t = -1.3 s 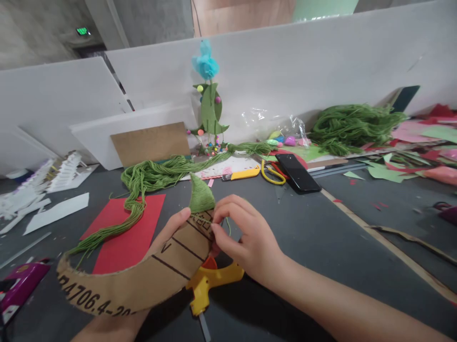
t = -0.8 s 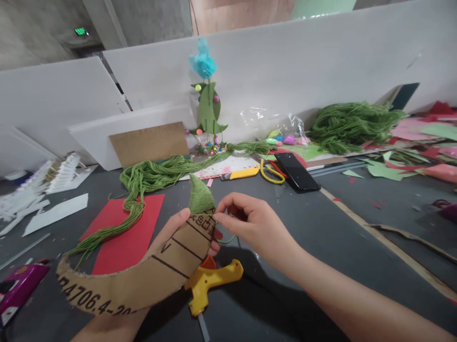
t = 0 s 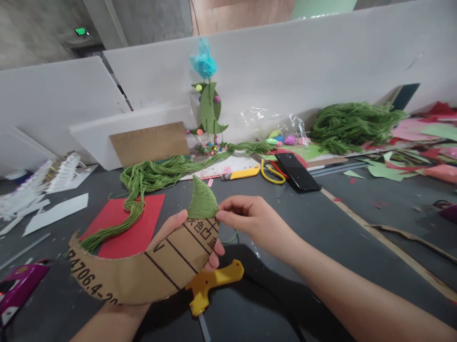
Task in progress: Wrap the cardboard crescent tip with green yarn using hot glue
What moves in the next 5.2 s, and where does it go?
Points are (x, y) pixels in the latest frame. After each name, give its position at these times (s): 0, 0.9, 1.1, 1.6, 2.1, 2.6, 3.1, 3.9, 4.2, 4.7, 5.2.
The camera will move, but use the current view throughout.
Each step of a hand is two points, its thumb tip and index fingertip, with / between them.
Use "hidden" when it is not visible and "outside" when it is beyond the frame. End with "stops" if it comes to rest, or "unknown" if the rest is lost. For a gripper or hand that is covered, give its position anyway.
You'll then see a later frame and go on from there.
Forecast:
cardboard crescent with yarn-wrapped tip: (166, 268) (197, 232) (196, 237) (193, 234) (205, 206) (227, 190) (228, 191) (225, 234) (227, 240) (225, 230) (223, 255)
green yarn strand: (230, 238) (223, 241) (221, 241) (217, 239) (221, 239) (243, 209) (243, 211) (255, 249) (257, 255) (255, 254) (269, 289)
left hand: (187, 210)/(219, 237) (194, 211)/(187, 216) (197, 213)/(182, 230) (197, 216)/(174, 234) (190, 216)/(195, 219) (199, 220)/(197, 246) (200, 216)/(201, 238) (199, 225)/(195, 249) (199, 228)/(196, 249) (196, 214)/(195, 213) (196, 210)/(202, 211)
right hand: (217, 213)/(217, 220) (219, 210)/(221, 218) (217, 215)/(217, 222) (214, 219)/(216, 228) (225, 207)/(227, 217) (207, 237)/(204, 237) (206, 237)/(209, 242) (222, 212)/(222, 214) (222, 213)/(220, 219) (224, 203)/(224, 213) (217, 216)/(220, 227)

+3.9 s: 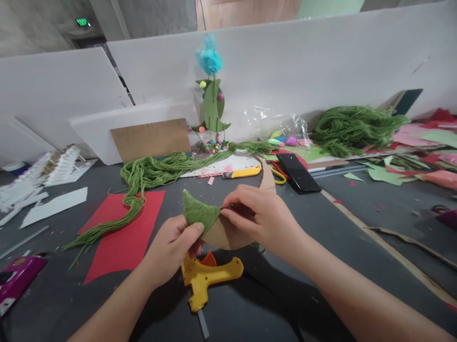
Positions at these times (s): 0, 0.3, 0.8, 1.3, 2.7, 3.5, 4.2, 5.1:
cardboard crescent with yarn-wrapped tip: (228, 232) (230, 238) (228, 227) (225, 252) (216, 262) (216, 268) (202, 282) (172, 279)
green yarn strand: (258, 247) (260, 253) (258, 252) (272, 287) (257, 285) (254, 291) (233, 302) (179, 260)
left hand: (202, 222)/(198, 246) (202, 225)/(198, 245) (200, 211)/(198, 210) (200, 207)/(204, 208) (203, 217)/(202, 217) (206, 221)/(203, 216) (209, 224)/(209, 209) (212, 222)/(224, 218)
right hand: (226, 209)/(225, 211) (226, 211)/(223, 216) (227, 201)/(227, 211) (220, 213)/(222, 224) (218, 221)/(221, 230) (218, 223)/(221, 233) (209, 231)/(203, 206) (217, 218)/(217, 204)

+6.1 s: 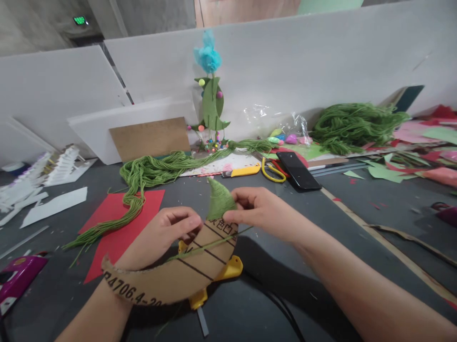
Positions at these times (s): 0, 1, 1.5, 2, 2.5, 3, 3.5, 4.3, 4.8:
cardboard crescent with yarn-wrapped tip: (189, 268) (195, 241) (173, 215) (167, 214) (171, 224) (174, 231) stops
yellow hot glue gun: (206, 284) (206, 284) (206, 284) (193, 274) (212, 209) (216, 212) (216, 213) (223, 198) (223, 213)
green yarn strand: (204, 247) (206, 235) (202, 203) (202, 204) (197, 221) (184, 224) (186, 224) (202, 202) (201, 205)
left hand: (202, 216)/(200, 229) (199, 214)/(191, 233) (170, 194)/(168, 207) (164, 189)/(163, 203) (173, 193)/(173, 206) (176, 195)/(174, 212) (177, 196)/(173, 212) (171, 193)/(169, 209) (173, 195)/(169, 213)
right hand: (224, 214)/(230, 214) (215, 215)/(219, 213) (227, 217)/(218, 194) (212, 280)/(204, 271) (207, 220)/(217, 224) (208, 221)/(226, 228) (207, 220)/(223, 229) (218, 208)/(230, 215) (219, 219)/(219, 202)

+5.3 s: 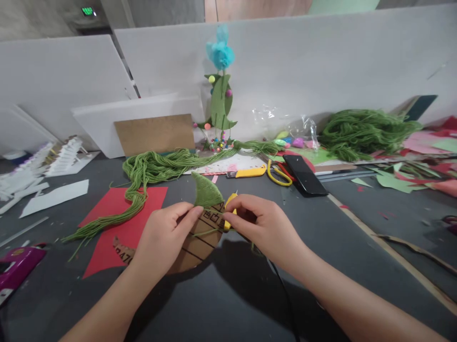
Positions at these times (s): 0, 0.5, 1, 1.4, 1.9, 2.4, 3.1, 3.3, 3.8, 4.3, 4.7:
cardboard crescent with yarn-wrapped tip: (195, 245) (200, 245) (201, 248) (200, 253) (207, 256) (211, 251) (226, 210) (213, 218) (201, 229) (220, 240) (219, 251)
green yarn strand: (211, 231) (219, 234) (219, 235) (220, 239) (228, 248) (229, 296) (196, 273) (207, 286) (192, 295) (205, 292) (197, 293)
left hand: (202, 206)/(191, 227) (204, 210)/(196, 229) (204, 209)/(199, 226) (204, 211)/(196, 229) (206, 211)/(209, 223) (221, 219)/(222, 235) (182, 224)/(199, 221) (199, 223)/(206, 220) (186, 208)/(192, 215) (197, 211)/(202, 213) (190, 205)/(187, 222)
right hand: (226, 212)/(229, 218) (232, 203)/(233, 209) (232, 202)/(233, 208) (230, 203)/(227, 209) (235, 201)/(241, 212) (228, 222)/(226, 202) (251, 187)/(259, 185) (226, 196)/(238, 189) (209, 203)/(217, 201) (227, 202)/(224, 205) (223, 210)/(221, 220)

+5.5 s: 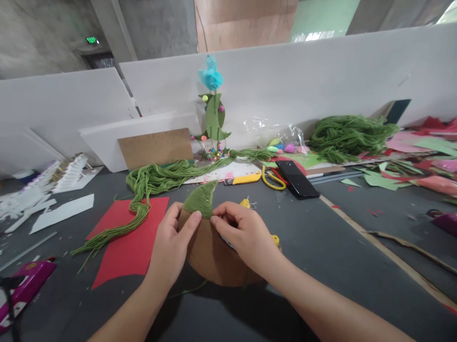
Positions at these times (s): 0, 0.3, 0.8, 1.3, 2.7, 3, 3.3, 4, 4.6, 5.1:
cardboard crescent with yarn-wrapped tip: (214, 255) (224, 248) (193, 202) (199, 205) (206, 221) (207, 220) (209, 218) (211, 215) (204, 216) (185, 196)
yellow hot glue gun: (246, 206) (246, 206) (246, 206) (240, 219) (231, 226) (228, 228) (229, 229) (230, 233) (233, 222) (222, 223)
green yarn strand: (194, 288) (195, 278) (203, 272) (220, 262) (198, 260) (198, 260) (198, 260) (197, 258) (206, 256) (211, 250)
left hand: (199, 212)/(196, 216) (201, 218)/(200, 225) (170, 194)/(168, 202) (178, 194)/(172, 206) (187, 207)/(186, 214) (188, 208)/(188, 212) (188, 208)/(189, 212) (186, 208)/(187, 211) (186, 208)/(185, 215) (157, 192)/(155, 199)
right hand: (215, 217)/(215, 225) (219, 217)/(220, 225) (215, 222)/(211, 220) (252, 230)/(248, 221) (219, 229)/(215, 224) (218, 231)/(213, 227) (217, 232)/(211, 221) (218, 234)/(224, 240) (223, 224)/(232, 232) (231, 229)/(229, 230)

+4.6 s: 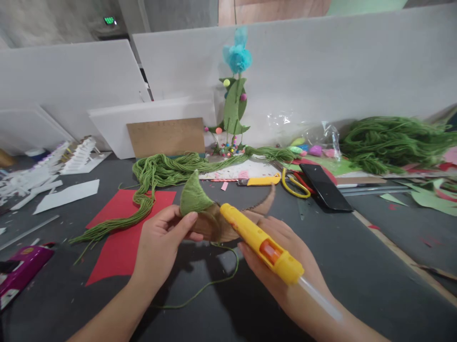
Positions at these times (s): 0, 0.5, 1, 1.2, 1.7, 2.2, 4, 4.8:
cardboard crescent with yarn-wrapped tip: (218, 226) (195, 197) (223, 230) (235, 241) (237, 250) (242, 257) (160, 325) (168, 304)
yellow hot glue gun: (260, 243) (237, 233) (247, 216) stops
green yarn strand: (218, 280) (224, 271) (225, 278) (224, 285) (233, 287) (231, 293) (199, 297) (202, 284)
left hand: (196, 213)/(194, 221) (163, 190)/(160, 198) (199, 222)/(200, 225) (218, 240)/(222, 239) (214, 231)/(212, 236) (215, 234)/(210, 242) (207, 234)/(227, 252) (202, 237)/(232, 262)
right hand: (243, 242)/(254, 254) (247, 243)/(244, 243) (238, 246)/(236, 243) (238, 251)/(239, 258) (251, 237)/(248, 239) (250, 228)/(247, 232) (226, 255)/(241, 240) (234, 250)/(242, 253)

